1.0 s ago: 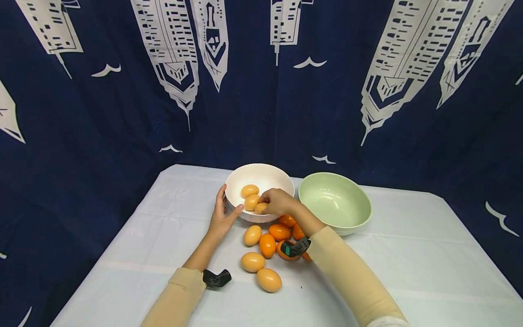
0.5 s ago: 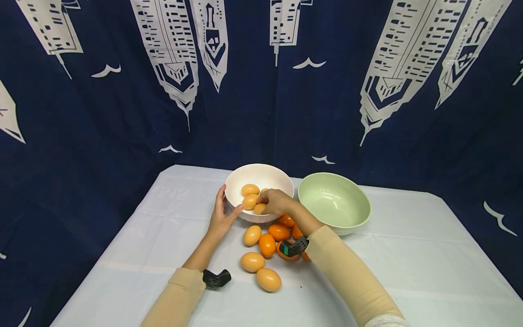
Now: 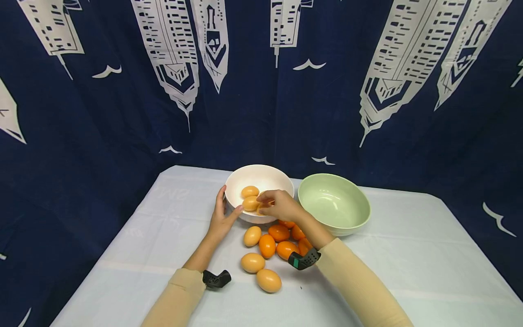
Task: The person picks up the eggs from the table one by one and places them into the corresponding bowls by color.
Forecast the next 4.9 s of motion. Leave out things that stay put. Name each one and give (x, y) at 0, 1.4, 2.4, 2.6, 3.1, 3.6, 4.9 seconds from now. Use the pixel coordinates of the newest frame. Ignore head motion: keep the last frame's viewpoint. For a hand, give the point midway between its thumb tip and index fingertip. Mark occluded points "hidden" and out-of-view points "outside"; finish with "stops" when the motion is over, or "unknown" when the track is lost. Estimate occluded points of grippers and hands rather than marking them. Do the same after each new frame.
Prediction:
tan egg: (269, 281) (269, 281) (268, 279) (269, 279) (270, 262) (269, 243) (258, 206)
right hand: (264, 206) (268, 263) (271, 279) (272, 278) (274, 262) (273, 242) (262, 204)

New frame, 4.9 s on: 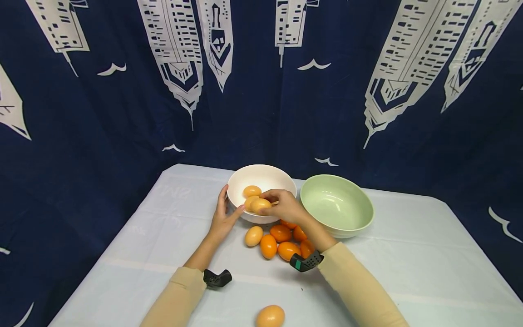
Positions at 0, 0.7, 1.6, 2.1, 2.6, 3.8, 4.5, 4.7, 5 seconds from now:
tan egg: (270, 317) (270, 317) (270, 317) (270, 317) (270, 317) (280, 325) (275, 287) (274, 276) (273, 262)
right hand: (265, 205) (265, 208) (265, 207) (270, 216) (275, 273) outside (278, 287) (278, 276) (276, 261)

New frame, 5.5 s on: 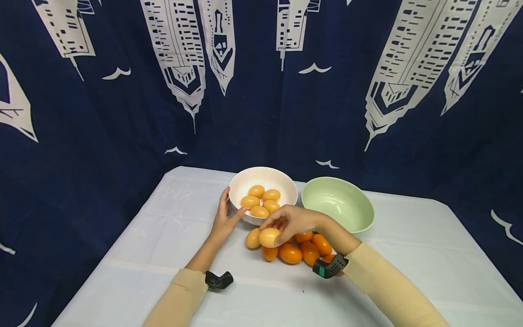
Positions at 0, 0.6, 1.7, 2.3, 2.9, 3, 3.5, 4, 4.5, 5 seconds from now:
tan egg: (270, 238) (264, 206) (262, 201) (260, 208) stops
right hand: (274, 238) (268, 204) (267, 201) (265, 205) (264, 203) (264, 205) (265, 217) (263, 233) (256, 241) (250, 246)

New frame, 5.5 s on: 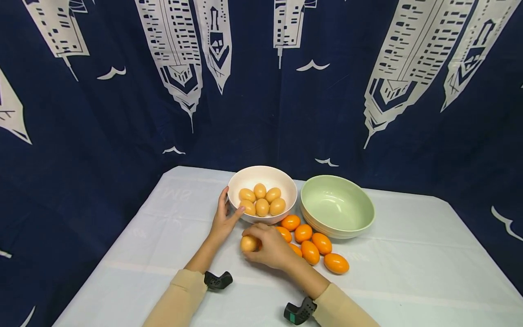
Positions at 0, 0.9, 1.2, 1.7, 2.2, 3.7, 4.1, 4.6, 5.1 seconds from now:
tan egg: (249, 243) (252, 220) (257, 213) (264, 206) (262, 210) stops
right hand: (249, 245) (253, 222) (258, 214) (265, 205) (264, 211) (270, 198) (292, 197) (339, 199) (374, 206)

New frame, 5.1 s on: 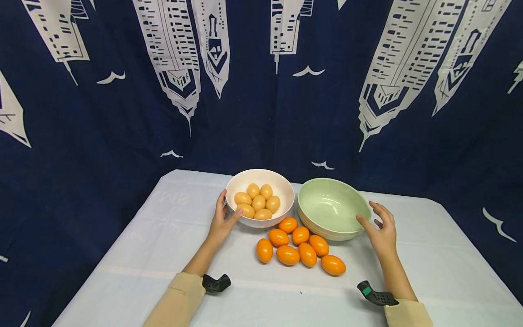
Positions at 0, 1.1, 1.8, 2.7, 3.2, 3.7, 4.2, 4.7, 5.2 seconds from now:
orange egg: (264, 251) (264, 251) (264, 251) (266, 249) (272, 236) (285, 229) (306, 218) (320, 213) (330, 207)
left hand: (239, 200) (236, 202) (263, 242) (275, 249) (281, 236) (295, 230) (314, 219) (330, 214) (339, 208)

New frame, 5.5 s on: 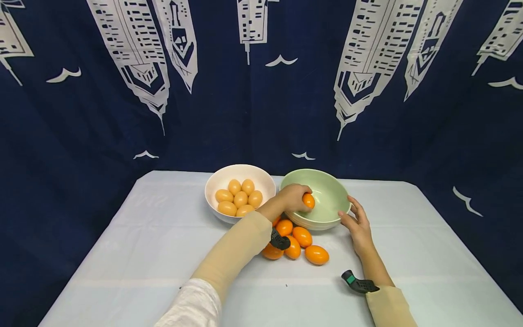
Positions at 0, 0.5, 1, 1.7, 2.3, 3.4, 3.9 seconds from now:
orange egg: (308, 202) (305, 207) (301, 209) stops
orange egg: (272, 250) (272, 250) (272, 250) (272, 250) (272, 250) (274, 250) (280, 234)
left hand: (317, 201) (313, 207) (314, 198) (289, 228) (287, 251) (286, 251) (292, 234)

